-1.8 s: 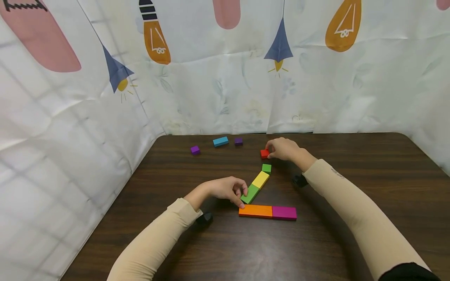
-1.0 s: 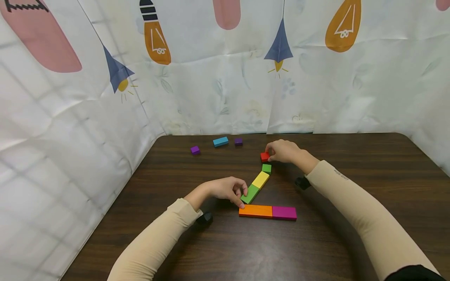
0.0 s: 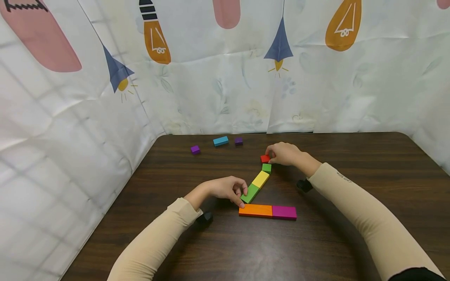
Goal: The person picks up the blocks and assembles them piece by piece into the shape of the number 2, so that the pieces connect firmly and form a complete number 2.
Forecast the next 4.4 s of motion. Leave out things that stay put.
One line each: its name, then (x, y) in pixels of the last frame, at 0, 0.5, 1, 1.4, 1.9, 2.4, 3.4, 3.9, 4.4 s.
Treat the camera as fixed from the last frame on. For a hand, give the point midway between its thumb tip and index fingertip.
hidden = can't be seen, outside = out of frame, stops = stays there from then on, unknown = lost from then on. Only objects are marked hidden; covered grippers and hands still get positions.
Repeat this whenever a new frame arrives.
right hand: (262, 160) (262, 161) (263, 161) (263, 161) (263, 162) (263, 162) (264, 161) (265, 170) (265, 199)

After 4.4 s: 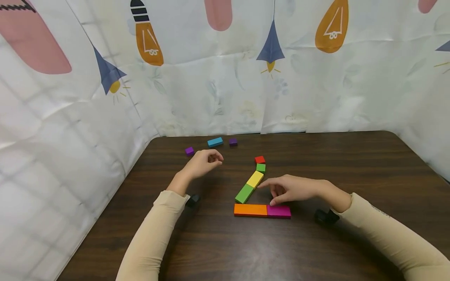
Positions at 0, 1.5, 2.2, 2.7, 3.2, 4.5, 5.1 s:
small dark purple block: (233, 143) (233, 143) (233, 143) (235, 142) (235, 141) (239, 147) (244, 150)
left hand: (215, 163) (224, 140) (226, 139) (226, 140) (226, 139) (231, 147) (237, 150)

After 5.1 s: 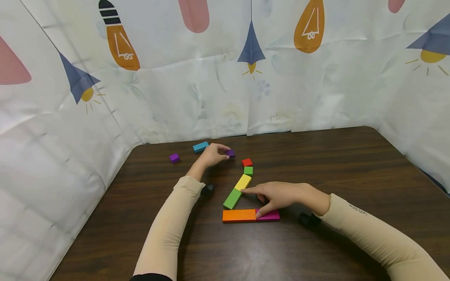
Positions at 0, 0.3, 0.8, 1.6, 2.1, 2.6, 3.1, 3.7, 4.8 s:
small dark purple block: (230, 154) (233, 155) (234, 157) (237, 158) stops
left hand: (222, 153) (225, 155) (226, 157) (230, 160) (230, 160) (229, 160) (230, 159) (230, 158) (228, 156)

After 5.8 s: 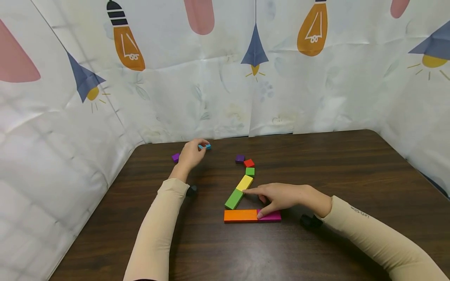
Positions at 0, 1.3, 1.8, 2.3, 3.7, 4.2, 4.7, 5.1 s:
light blue rectangular block: (203, 147) (203, 147) (203, 147) (203, 147) (212, 151) (218, 156) (223, 158) (225, 160)
left hand: (200, 146) (191, 146) (192, 146) (192, 146) (201, 151) (207, 155) (212, 158) (214, 159)

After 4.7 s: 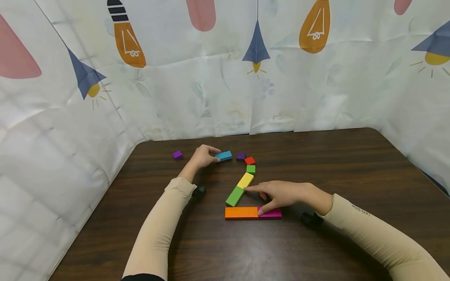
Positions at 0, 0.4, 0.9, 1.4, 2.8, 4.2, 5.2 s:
left hand: (213, 156) (215, 157) (216, 158) (217, 159) (212, 149) (166, 149) (170, 152)

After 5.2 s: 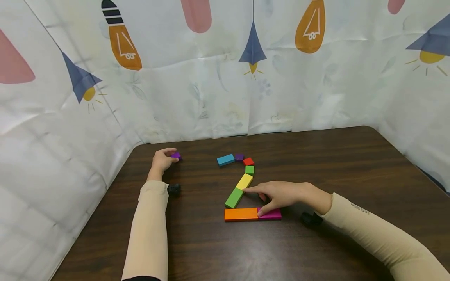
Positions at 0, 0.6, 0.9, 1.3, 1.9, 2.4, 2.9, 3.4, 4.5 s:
small bright purple block: (176, 157) (180, 155) (182, 156) (188, 157) (196, 159) (202, 160) (206, 163) (211, 165) hidden
left hand: (168, 154) (173, 153) (176, 154) (181, 155) (190, 158) (196, 159) (201, 162) (205, 165) unknown

